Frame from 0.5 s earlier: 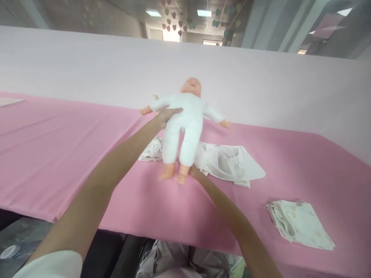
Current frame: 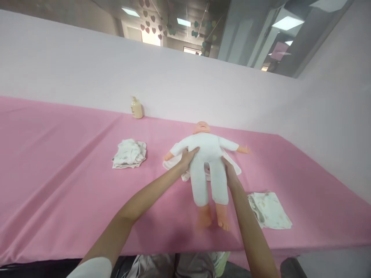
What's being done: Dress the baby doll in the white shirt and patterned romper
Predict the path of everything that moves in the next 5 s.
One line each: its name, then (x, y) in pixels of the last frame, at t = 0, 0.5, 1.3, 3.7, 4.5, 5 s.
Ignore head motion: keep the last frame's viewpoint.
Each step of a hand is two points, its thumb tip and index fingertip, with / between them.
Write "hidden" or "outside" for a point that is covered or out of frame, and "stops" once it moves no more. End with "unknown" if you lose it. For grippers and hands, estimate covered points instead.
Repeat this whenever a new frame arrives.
baby doll: (207, 154) (207, 157) (206, 159) (204, 165) (201, 165) (200, 166)
white baby shirt: (204, 168) (204, 168) (187, 156) (182, 162) (177, 148) (169, 152)
left hand: (199, 147)/(195, 147) (204, 153)/(199, 157) (184, 128)/(189, 131) (188, 143)/(187, 143) (194, 142)/(194, 144) (187, 141)/(186, 140)
right hand: (224, 155)/(214, 155) (219, 161)/(217, 156) (187, 144)/(188, 140) (213, 172)/(214, 166) (211, 173)/(212, 166) (209, 171)/(205, 171)

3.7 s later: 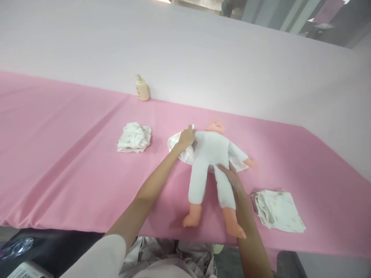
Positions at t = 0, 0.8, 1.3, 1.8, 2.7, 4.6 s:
baby doll: (211, 157) (208, 157) (206, 158) (202, 158) (202, 160) (199, 161)
white baby shirt: (185, 152) (180, 136) (171, 140) (174, 149) (172, 146) (192, 144)
left hand: (195, 130)/(194, 130) (202, 129)/(201, 131) (194, 128)/(192, 126) (187, 131)/(185, 131) (201, 130)/(198, 132) (229, 140)/(228, 132)
right hand: (220, 165)/(221, 158) (217, 166)/(219, 158) (216, 164)/(212, 162) (213, 163)/(213, 158) (212, 165)/(212, 161) (223, 140)/(223, 140)

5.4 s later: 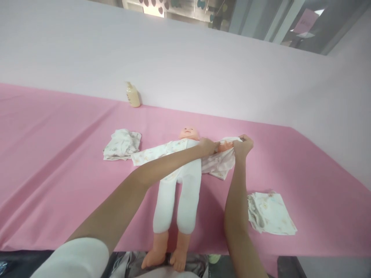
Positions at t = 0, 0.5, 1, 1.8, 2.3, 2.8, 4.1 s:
white baby shirt: (185, 153) (186, 159) (184, 162) (187, 156) (183, 154) (203, 157) (203, 247)
patterned romper: (271, 212) (271, 212) (271, 212) (271, 212) (271, 212) (271, 212) outside
right hand: (237, 143)/(237, 141) (208, 146)/(212, 149) (190, 162)/(181, 160) (189, 156)/(196, 144) (185, 163)/(191, 143) unknown

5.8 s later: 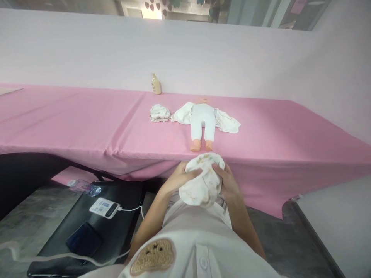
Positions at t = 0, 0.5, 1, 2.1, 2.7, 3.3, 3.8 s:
patterned romper: (202, 179) (204, 184) (206, 195) (206, 192) (205, 178) (223, 168) (222, 169)
left hand: (200, 168)/(201, 167) (199, 180)/(201, 177) (195, 198)/(201, 193) unknown
right hand: (210, 167)/(207, 164) (213, 172)/(208, 175) (215, 204)/(204, 186) (215, 181)/(204, 175) (210, 177)/(208, 167) (227, 164)/(232, 157) (223, 163)/(228, 155)

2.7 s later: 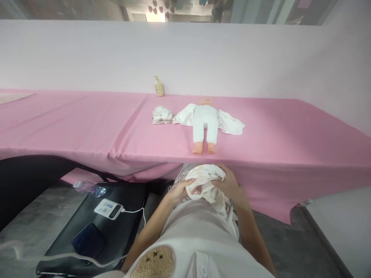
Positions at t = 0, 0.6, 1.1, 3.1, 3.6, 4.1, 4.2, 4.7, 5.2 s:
baby doll: (206, 120) (205, 120) (205, 119) (200, 116) (201, 115) (201, 111) stops
patterned romper: (206, 184) (225, 173) (224, 174) (194, 145) (195, 147) (196, 144) (197, 145) (197, 141) (196, 141)
left hand: (195, 177)/(197, 185) (203, 150)/(197, 143) (192, 150)/(195, 142) (199, 133)/(198, 125) (194, 133)/(193, 127) (196, 115)/(198, 118) (197, 118)/(199, 119) (195, 118)/(192, 119) (197, 129)/(199, 127)
right hand: (211, 182)/(209, 172) (229, 169)/(235, 161) (225, 168)/(231, 159) (194, 128)/(194, 121) (188, 135)/(195, 119) (190, 138)/(188, 119) (190, 141)/(184, 125) (209, 119)/(207, 119) (202, 134)/(203, 135)

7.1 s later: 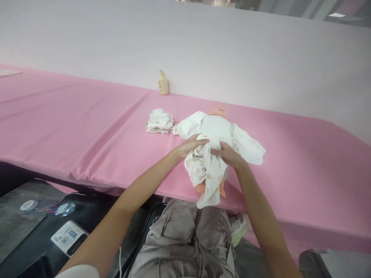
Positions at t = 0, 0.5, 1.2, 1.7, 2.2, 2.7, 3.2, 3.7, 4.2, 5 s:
left hand: (210, 141)/(211, 139) (208, 147)/(211, 146) (208, 145)/(212, 145) (209, 148)/(212, 144) (211, 147)/(214, 145) (210, 148)/(213, 145) (209, 153)/(215, 145) (209, 156)/(214, 150) (209, 152)/(213, 148) (204, 161)/(213, 147)
right hand: (209, 152)/(206, 147) (212, 149)/(208, 146) (213, 156)/(208, 149) (214, 151)/(208, 147) (213, 152)/(208, 146) (214, 154)/(210, 148) (214, 153)/(209, 148) (216, 147)/(209, 145) (216, 154)/(208, 145) (214, 153)/(209, 147)

